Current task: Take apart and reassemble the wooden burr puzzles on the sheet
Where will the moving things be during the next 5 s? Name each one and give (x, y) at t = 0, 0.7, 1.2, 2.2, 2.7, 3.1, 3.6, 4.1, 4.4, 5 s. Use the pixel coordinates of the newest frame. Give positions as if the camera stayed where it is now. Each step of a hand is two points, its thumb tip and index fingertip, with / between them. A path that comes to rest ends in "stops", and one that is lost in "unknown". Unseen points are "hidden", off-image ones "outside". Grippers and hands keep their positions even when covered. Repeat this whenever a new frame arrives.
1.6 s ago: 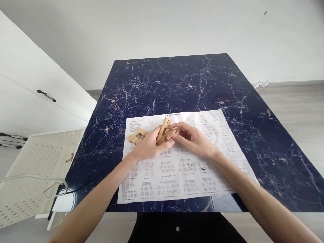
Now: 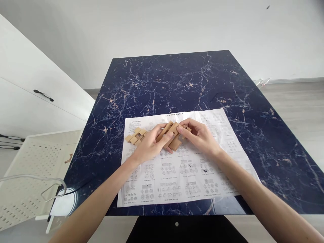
flat slotted wooden piece marked 2: (164, 132) hidden hidden (165, 124) (165, 124) (167, 124) (169, 125) (166, 122) (169, 125) (170, 125)
flat slotted wooden piece marked 3: hidden (184, 140) (185, 139) (188, 140) (178, 128) (180, 128) (181, 130) (175, 133) (178, 135) (178, 137)
flat slotted wooden piece marked 1: (172, 136) (177, 133) (178, 131) (174, 149) stops
left hand: (175, 133)/(174, 127) (172, 131)/(179, 128) (168, 131)/(180, 136) (164, 130)/(167, 130) (167, 131)/(168, 121) (172, 135)/(171, 119) (173, 137)/(173, 119) (167, 132)/(168, 119) (176, 139)/(172, 119) (175, 137)/(174, 119)
right hand: (176, 128)/(178, 131) (184, 122)/(186, 128) (186, 121)/(189, 126) (183, 123)/(182, 124) (182, 123)/(180, 124) (183, 124)/(183, 125) (182, 129)/(184, 130) (179, 137)/(175, 125) (180, 144)/(179, 112) (180, 144)/(176, 116)

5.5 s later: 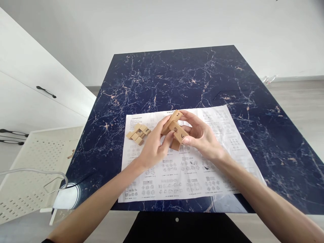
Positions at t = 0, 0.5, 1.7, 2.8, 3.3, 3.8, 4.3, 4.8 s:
flat slotted wooden piece marked 2: (171, 122) (171, 123) (173, 128) (189, 120) (167, 125) (166, 128) stops
flat slotted wooden piece marked 3: (179, 132) (176, 133) (176, 139) (181, 122) (179, 125) (174, 137) (170, 136) (169, 138)
flat slotted wooden piece marked 1: (175, 144) (175, 144) (175, 144) (175, 144) (175, 144) (172, 154) (183, 141) (187, 115)
left hand: (175, 133)/(176, 115) (172, 131)/(178, 115) (172, 133)/(176, 120) (178, 135)/(180, 124) (162, 119)/(167, 130) (163, 118)/(166, 128) (160, 117)/(164, 128) (160, 119)/(164, 130)
right hand: (179, 140)/(177, 112) (178, 137)/(177, 116) (180, 125)/(173, 126) (185, 121)/(180, 125) (179, 128)/(182, 124) (170, 141)/(171, 131) (172, 140)/(179, 144) (188, 117)/(185, 119)

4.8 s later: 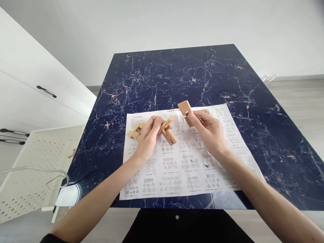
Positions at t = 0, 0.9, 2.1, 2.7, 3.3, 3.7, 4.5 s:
flat slotted wooden piece marked 2: (165, 126) (171, 125) (172, 128) (177, 128) (176, 125) (176, 126) (175, 127)
flat slotted wooden piece marked 3: (169, 136) (173, 131) (175, 135) (180, 137) stops
flat slotted wooden piece marked 1: (187, 113) (181, 126) (182, 125) (174, 132) (174, 129) (172, 130) (170, 135)
left hand: (161, 117)/(164, 128) (169, 123)/(171, 124) (171, 122)/(171, 125) (172, 125)/(172, 126) (171, 122)/(173, 126) (163, 119)/(176, 115) (166, 120)/(174, 125)
right hand: (188, 115)/(185, 118) (184, 124)/(177, 114) (176, 137)/(177, 113) (169, 144)/(174, 120) (167, 139)/(172, 120) (166, 139)/(173, 120) (166, 141)/(170, 124)

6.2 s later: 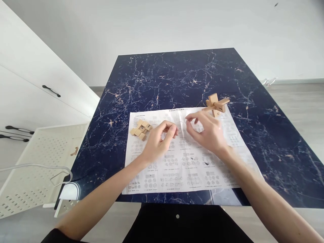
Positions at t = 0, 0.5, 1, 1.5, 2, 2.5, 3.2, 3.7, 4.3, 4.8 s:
pale notched wooden block: (136, 128) hidden hidden hidden (154, 129) (158, 122) (163, 126) (152, 120) (161, 121) (158, 122)
pale notched wooden block with number mark: (145, 133) (145, 132) (148, 130) (172, 134) (171, 135) (173, 138) (173, 138) (172, 137) (180, 132) (183, 125)
pale notched wooden block: (141, 130) (150, 131) (158, 132) (167, 133) stops
left hand: (177, 127)/(178, 135) (157, 146)/(158, 123) (161, 141)/(153, 126) (183, 149)/(177, 122) (162, 142)/(163, 123) (157, 123)/(159, 113) (153, 121)/(158, 116) (150, 111)/(155, 116) (160, 123)/(167, 122) (163, 121)/(163, 128)
right hand: (188, 122)/(185, 121) (181, 129)/(179, 130) (180, 129)/(178, 131) (180, 128)/(177, 127) (177, 135)/(173, 128) (176, 135)/(174, 132) (176, 135)/(174, 131) (176, 135)/(174, 131) (179, 129)/(184, 129) (184, 120)/(180, 120)

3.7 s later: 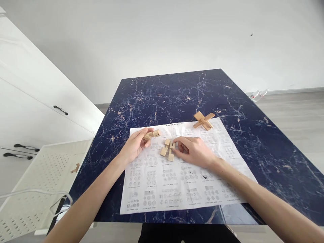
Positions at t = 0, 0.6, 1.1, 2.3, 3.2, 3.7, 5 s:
pale notched wooden block: (152, 135) (160, 136) (157, 137) (166, 143) (168, 146) (169, 150) (159, 135)
pale notched wooden block with number mark: (171, 151) (178, 146) (179, 139) (167, 145) (167, 145) (166, 148) (158, 132)
left hand: (150, 127)/(155, 131) (159, 138)/(165, 136) (161, 136)/(162, 143) (170, 154)/(172, 144) (172, 159)/(173, 139) (173, 162)/(174, 144) (166, 143)/(161, 127)
right hand: (174, 149)/(173, 145) (177, 142)/(182, 142) (180, 135)/(178, 134) (173, 148)/(171, 144) (173, 147)/(174, 148) (173, 146)/(178, 153) (166, 160)/(166, 144)

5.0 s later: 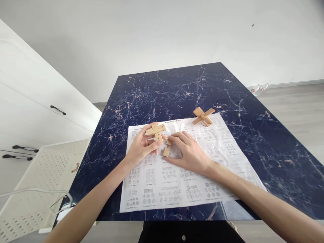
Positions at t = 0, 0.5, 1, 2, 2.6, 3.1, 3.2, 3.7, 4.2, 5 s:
pale notched wooden block: (157, 133) (161, 142) (166, 147) (168, 152) (194, 123) (216, 137) stops
pale notched wooden block with number mark: (155, 130) (160, 138) (163, 142) (166, 152) (194, 123) (216, 137) stops
pale notched wooden block: (168, 148) (172, 145) (171, 145) (169, 153) (194, 123) (216, 137) stops
left hand: (164, 141)/(159, 125) (168, 155)/(163, 131) (172, 161)/(169, 135) (174, 170)/(174, 140) (165, 144)/(164, 132) (168, 144)/(169, 144) (168, 145)/(170, 145) (168, 146)/(170, 149) (169, 147)/(170, 151) (169, 148)/(170, 152)
right hand: (165, 158)/(164, 142) (172, 146)/(166, 137) (173, 145)/(169, 139) (172, 144)/(184, 162) (183, 133)/(176, 128) (175, 141)/(177, 148) (175, 138)/(178, 148) (172, 146)/(178, 153) (169, 164)/(175, 162) (168, 160)/(173, 162)

